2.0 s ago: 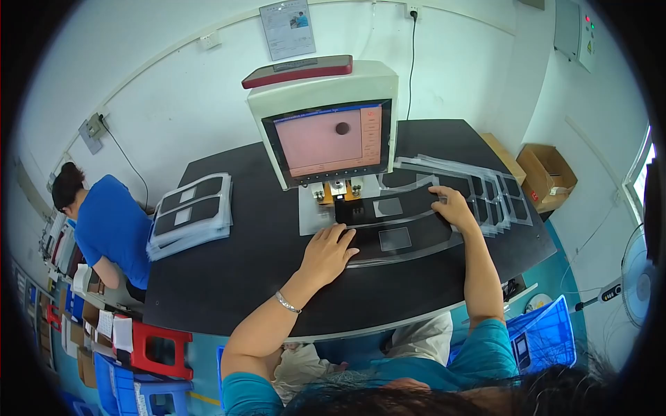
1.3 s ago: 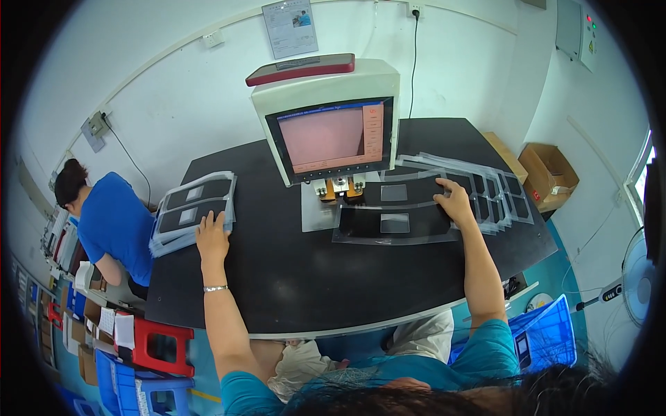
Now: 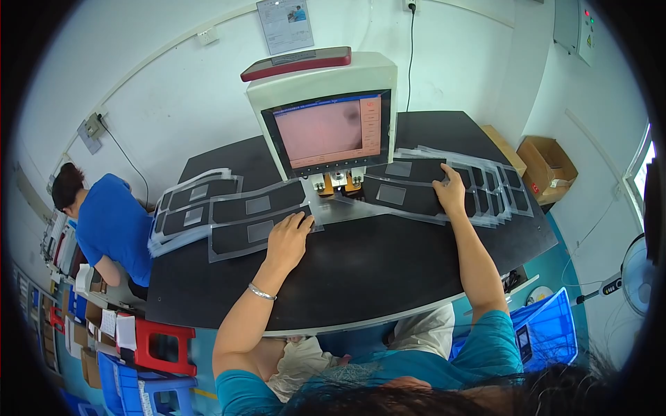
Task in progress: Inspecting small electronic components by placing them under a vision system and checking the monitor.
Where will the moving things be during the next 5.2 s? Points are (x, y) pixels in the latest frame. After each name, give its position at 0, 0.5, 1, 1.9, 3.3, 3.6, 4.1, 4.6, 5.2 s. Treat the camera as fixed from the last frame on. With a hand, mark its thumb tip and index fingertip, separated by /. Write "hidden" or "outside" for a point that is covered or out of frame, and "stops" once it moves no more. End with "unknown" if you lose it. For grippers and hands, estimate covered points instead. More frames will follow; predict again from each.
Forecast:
clear film sheet with two black panels: (401, 183) (399, 183) (420, 182) (439, 186) stops
clear film sheet with two black panels: (260, 217) (270, 220) (280, 223) (300, 227) (295, 213) (289, 206) (287, 198) (300, 210) (389, 213)
right hand: (435, 183)/(443, 163) (434, 181)/(443, 165) (458, 187)/(462, 164) (409, 201)/(412, 184) (413, 202)/(415, 186) (413, 202)/(415, 185) (415, 199)/(416, 184) (393, 203)/(390, 198) (432, 197)/(430, 181)

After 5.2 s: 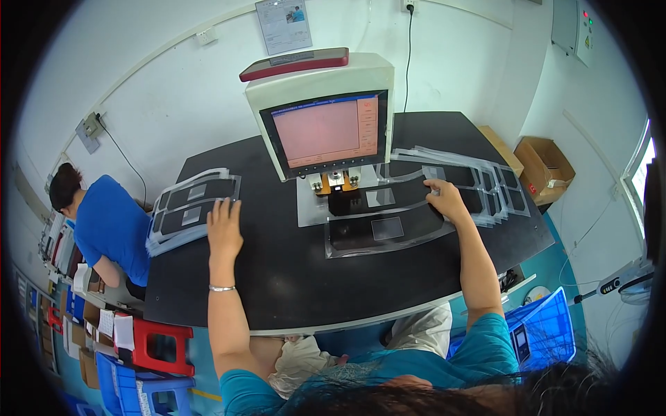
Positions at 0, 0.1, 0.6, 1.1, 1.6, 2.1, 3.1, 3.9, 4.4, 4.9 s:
clear film sheet with two black panels: (385, 212) (384, 212) (388, 212) (387, 200) (386, 197) (392, 182) (425, 183) (431, 184) stops
clear film sheet with two black panels: (194, 203) (193, 204) (204, 205) (247, 216) (248, 220) (255, 222) (289, 230) (293, 225) (292, 225) (288, 214)
left hand: (230, 226)/(237, 203) (220, 230)/(225, 209) (225, 214)/(227, 204) (290, 231)/(300, 219) (292, 232)/(300, 221) (301, 234)/(307, 223) (339, 253)/(346, 239) (343, 254)/(351, 233) (343, 255)/(350, 236) (338, 236)/(343, 221)
right hand: (428, 196)/(427, 181) (430, 196)/(427, 181) (432, 197)/(430, 181) (431, 190)/(432, 172) (429, 188)/(432, 171) (434, 182)/(438, 165) (461, 188)/(468, 169) (421, 201)/(424, 186) (421, 201)/(424, 186) unknown

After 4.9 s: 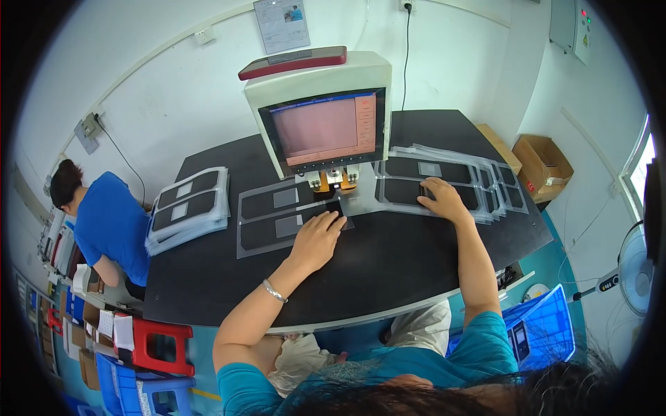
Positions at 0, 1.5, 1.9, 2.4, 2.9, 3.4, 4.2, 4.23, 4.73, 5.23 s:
clear film sheet with two black panels: (288, 211) (282, 192) (281, 194) (281, 193) (282, 193) (333, 229) (386, 211) (386, 211) (386, 210) (388, 201)
clear film sheet with two black panels: (182, 201) (182, 201) (182, 201) (182, 201) (182, 201) (182, 201) (185, 200) (185, 201) (186, 202) (252, 206)
left hand: (337, 233)/(343, 218) (314, 209)/(325, 197) (313, 212)/(324, 200) (313, 211)/(324, 198) (313, 210)/(324, 197) (361, 262)/(378, 250) (221, 214)/(205, 205) (221, 213)/(205, 205) (207, 209)/(206, 203) (297, 216)/(299, 207)

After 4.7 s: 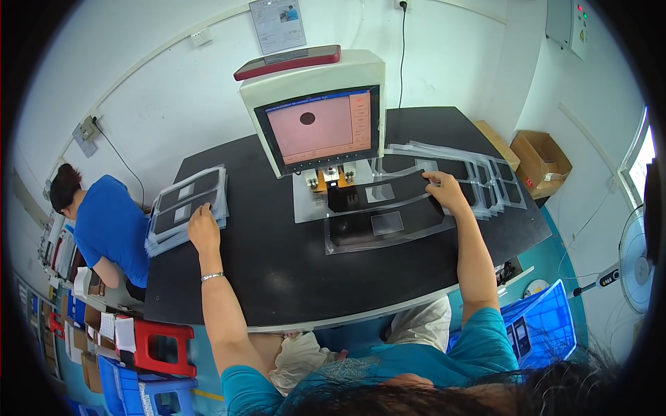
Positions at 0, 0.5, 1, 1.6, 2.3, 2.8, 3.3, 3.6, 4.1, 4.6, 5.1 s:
clear film sheet with two black panels: (384, 207) (386, 198) (383, 193) (383, 193) (387, 176) (389, 178) (424, 178) (430, 180) stops
clear film sheet with two black panels: (185, 202) (250, 205) (256, 212) (257, 212) (259, 212) (259, 211) (285, 227) (293, 222) (293, 221) (287, 207) (287, 207)
left hand: (206, 208)/(205, 203) (295, 214)/(296, 206) (299, 223)/(302, 213) (299, 222)/(302, 213) (303, 224)/(305, 214) (304, 225)/(306, 212) (334, 245)/(338, 231) (343, 246)/(347, 231) (341, 251)/(347, 232) (336, 228)/(339, 210) (326, 230)/(331, 212)
right hand: (429, 186)/(425, 173) (427, 185)/(428, 170) (427, 182)/(429, 167) (426, 182)/(428, 167) (429, 173)/(434, 157) (428, 175)/(435, 161) (461, 180)/(465, 161) (433, 180)/(436, 164) (415, 194)/(416, 181) stops

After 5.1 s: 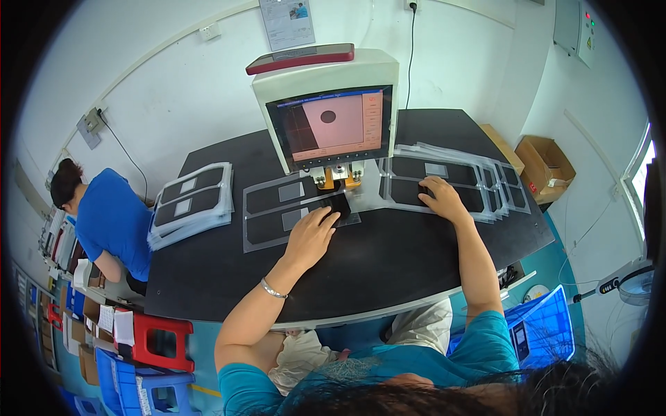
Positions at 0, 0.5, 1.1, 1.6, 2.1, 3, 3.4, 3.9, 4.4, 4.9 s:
clear film sheet with two black panels: (293, 205) (287, 194) (286, 190) (285, 191) (284, 192) (388, 211) (390, 209) (390, 201) (389, 195) (393, 187)
clear film sheet with two black panels: (186, 196) (186, 196) (186, 196) (186, 196) (186, 196) (186, 197) (190, 197) (213, 194) (257, 206) (258, 209)
left hand: (332, 228)/(337, 211) (321, 213)/(328, 203) (315, 208)/(325, 194) unknown
right hand: (422, 196)/(422, 183) (421, 196)/(421, 183) (422, 192)/(420, 179) (410, 195)/(408, 183) (400, 197)/(395, 190) (430, 192)/(428, 178) (433, 192)/(430, 176) (432, 188)/(431, 173) (431, 184)/(433, 169) (434, 181)/(437, 165)

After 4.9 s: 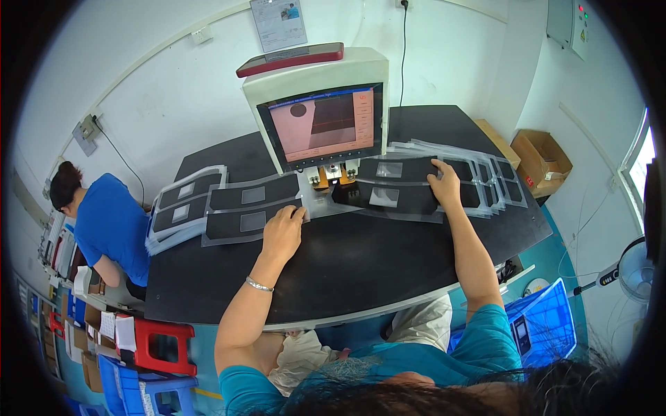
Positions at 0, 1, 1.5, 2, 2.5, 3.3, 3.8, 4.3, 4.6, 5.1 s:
clear film sheet with two black panels: (388, 183) (388, 174) (391, 175) (391, 174) (431, 177) stops
clear film sheet with two black panels: (254, 208) (259, 209) (260, 209) (260, 209) (292, 218) (293, 216) (289, 202) (288, 202) (286, 194) (282, 186)
left hand: (299, 220)/(302, 209) (308, 221)/(312, 207) (312, 223)/(314, 209) (312, 223)/(314, 208) (348, 242)/(351, 226) (344, 247)/(348, 226) (338, 221)/(341, 198) (322, 228)/(329, 216) (327, 220)/(328, 206) (328, 205)/(325, 191)
right hand: (430, 176)/(433, 160) (428, 175)/(435, 158) (433, 175)/(438, 158) (432, 175)/(438, 157) (463, 175)/(468, 157) (422, 189)/(420, 174) unknown

